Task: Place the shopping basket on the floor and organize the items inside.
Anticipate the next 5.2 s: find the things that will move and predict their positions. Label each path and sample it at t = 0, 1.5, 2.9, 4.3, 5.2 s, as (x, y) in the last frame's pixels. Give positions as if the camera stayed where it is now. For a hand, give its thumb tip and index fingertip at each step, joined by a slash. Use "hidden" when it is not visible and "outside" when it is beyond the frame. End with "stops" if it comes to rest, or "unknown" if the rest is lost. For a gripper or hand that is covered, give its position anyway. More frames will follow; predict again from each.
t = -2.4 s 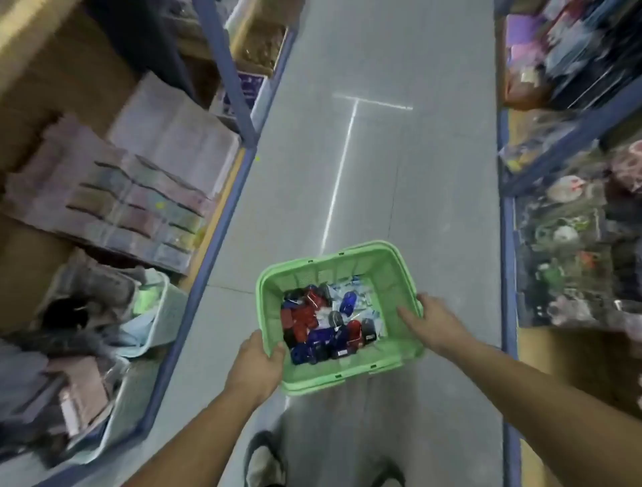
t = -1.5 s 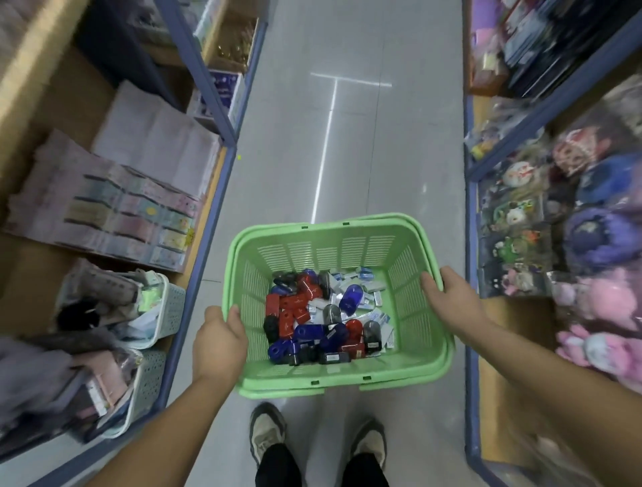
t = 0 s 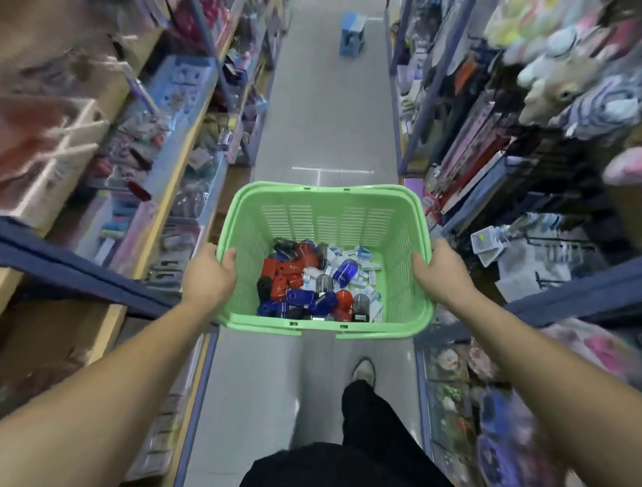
green plastic shopping basket: (325, 261) outside outside outside outside
left hand: (229, 248)/(221, 263) outside outside outside (298, 8)/(301, 11)
right hand: (415, 252)/(423, 250) outside outside outside outside

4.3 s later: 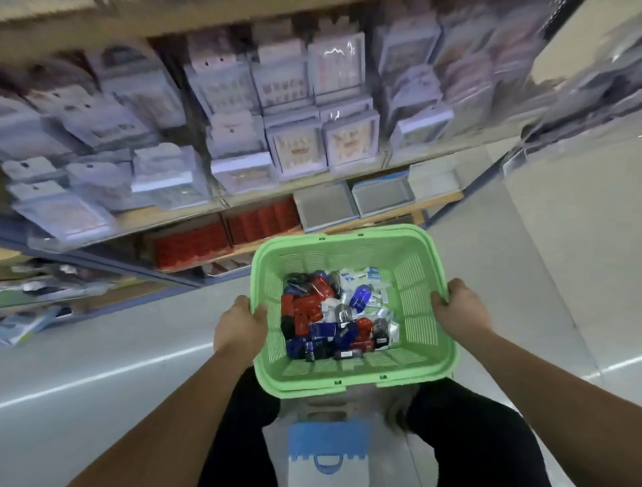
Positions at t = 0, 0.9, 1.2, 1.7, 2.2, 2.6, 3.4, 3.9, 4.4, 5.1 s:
green plastic shopping basket: (351, 309) (369, 299) stops
bright blue translucent sharpener: (360, 297) (360, 297) (360, 297) (360, 297) (360, 297) (360, 297) (348, 281) hidden hidden (348, 286)
gray and black sharpener: (380, 332) (380, 332) (380, 332) (380, 332) (380, 332) (380, 332) hidden hidden (380, 305) (356, 295)
left hand: (260, 302)/(250, 314) (316, 294)/(314, 303) (321, 285)/(310, 276) (356, 294)/(353, 288) (360, 290)/(359, 279) (357, 288)/(347, 285) (339, 280)/(346, 274) (362, 288)/(358, 270) (361, 292)/(359, 278) (342, 286)/(346, 279)
right hand: (439, 294)/(450, 299) (418, 280)/(426, 281) (396, 288)/(405, 275) (378, 294)/(383, 296) (371, 292)/(380, 297) (376, 293)/(373, 296) (342, 303)/(345, 296) (374, 298)/(385, 293) (380, 314)/(383, 298) (348, 307)/(352, 295)

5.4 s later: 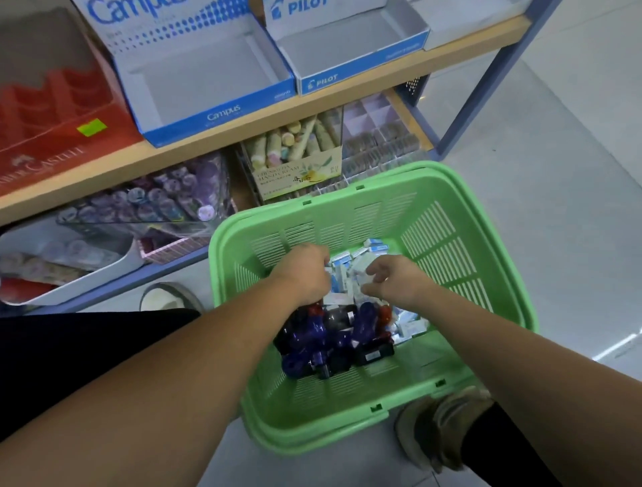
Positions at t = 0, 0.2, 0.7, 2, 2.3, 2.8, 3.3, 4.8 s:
dark blue sharpener: (365, 321) (365, 321) (365, 321) (365, 321) (370, 317) (323, 303) (270, 286) (270, 286)
red translucent sharpener: (384, 315) (384, 315) (384, 315) (384, 315) (388, 319) (373, 291) hidden hidden
bunch of white and blue erasers: (356, 267) (370, 266) (373, 262) (388, 253) (384, 266) stops
left hand: (324, 273)/(326, 261) (350, 272)/(340, 257) (365, 291)/(343, 251) (378, 277)/(371, 243) (381, 337)/(385, 305) (305, 294)/(307, 279) (347, 286)/(349, 282) (277, 279)/(298, 275)
right hand: (361, 290)/(368, 277) (378, 293)/(386, 269) (354, 291)/(389, 267) (399, 274)/(402, 268) (386, 331)/(383, 308) (372, 309)/(371, 294) (367, 336)/(372, 324) (295, 335)/(303, 316)

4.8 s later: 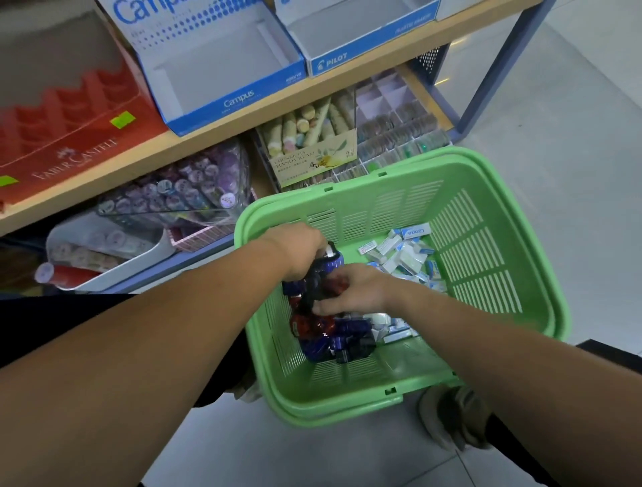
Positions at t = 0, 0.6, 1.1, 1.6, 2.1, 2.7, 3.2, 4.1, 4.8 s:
red sharpener: hidden hidden (376, 278) (361, 263) (342, 260) (319, 258) stops
bunch of white and blue erasers: (403, 256) (403, 256) (403, 256) (395, 267) (412, 252) (410, 259) stops
left hand: (296, 261)/(317, 257) (362, 294)/(376, 272) (364, 306)/(369, 267) (358, 276)/(365, 261) (316, 277)/(321, 259) (324, 310)/(333, 290) (338, 301)/(342, 290) (398, 308)/(381, 266) (394, 317)/(383, 277)
right hand: (315, 313)/(322, 297) (392, 316)/(384, 269) (402, 331)/(387, 279) (406, 305)/(387, 273) (366, 298)/(353, 259) (373, 338)/(350, 278) (387, 302)/(364, 275) (427, 310)/(427, 295) (421, 298)/(420, 281)

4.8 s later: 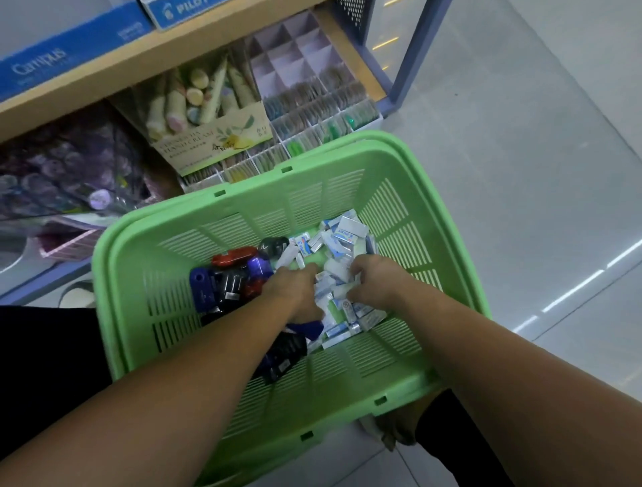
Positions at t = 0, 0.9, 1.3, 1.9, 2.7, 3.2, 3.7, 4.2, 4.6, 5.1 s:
left hand: (325, 315)/(315, 270) (336, 281)/(325, 273) (315, 317)/(317, 285) (304, 353)/(316, 315) (200, 317)/(210, 280) (263, 334)/(273, 320) (268, 341)/(279, 330) (309, 326)/(306, 301) (310, 341)/(314, 309) (294, 336)/(309, 333)
right hand: (351, 294)/(351, 274) (358, 254)/(348, 248) (338, 297)/(338, 286) (356, 333)/(347, 316) (321, 353)/(307, 308) (334, 351)/(322, 319) (330, 346)/(324, 334) (342, 272)/(345, 244) (350, 332)/(339, 313) (337, 358)/(334, 340)

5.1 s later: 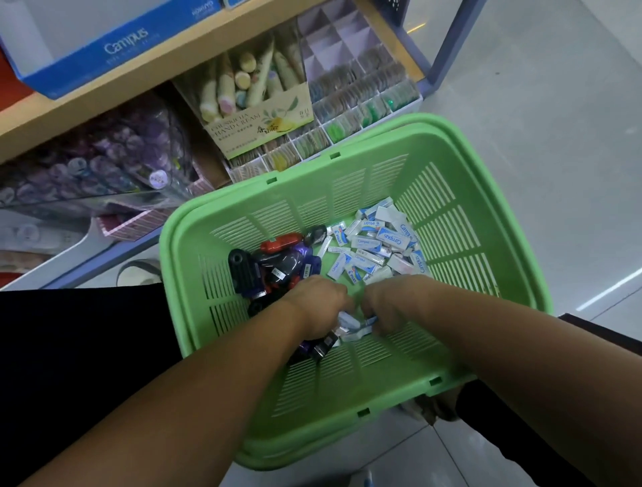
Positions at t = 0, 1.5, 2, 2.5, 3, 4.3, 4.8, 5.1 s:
left hand: (335, 314)/(348, 312) (363, 304)/(354, 284) (346, 344)/(351, 299) (347, 343)/(355, 293) (347, 337)/(359, 329) (305, 302)/(314, 301) (309, 319)/(307, 315) (310, 314)/(314, 305)
right hand: (377, 336)/(372, 320) (378, 247)/(380, 233) (381, 295)/(380, 275) (380, 287)/(381, 278) (382, 292)/(382, 283) (363, 336)/(359, 329) (367, 344)/(363, 337) (365, 320)/(357, 314)

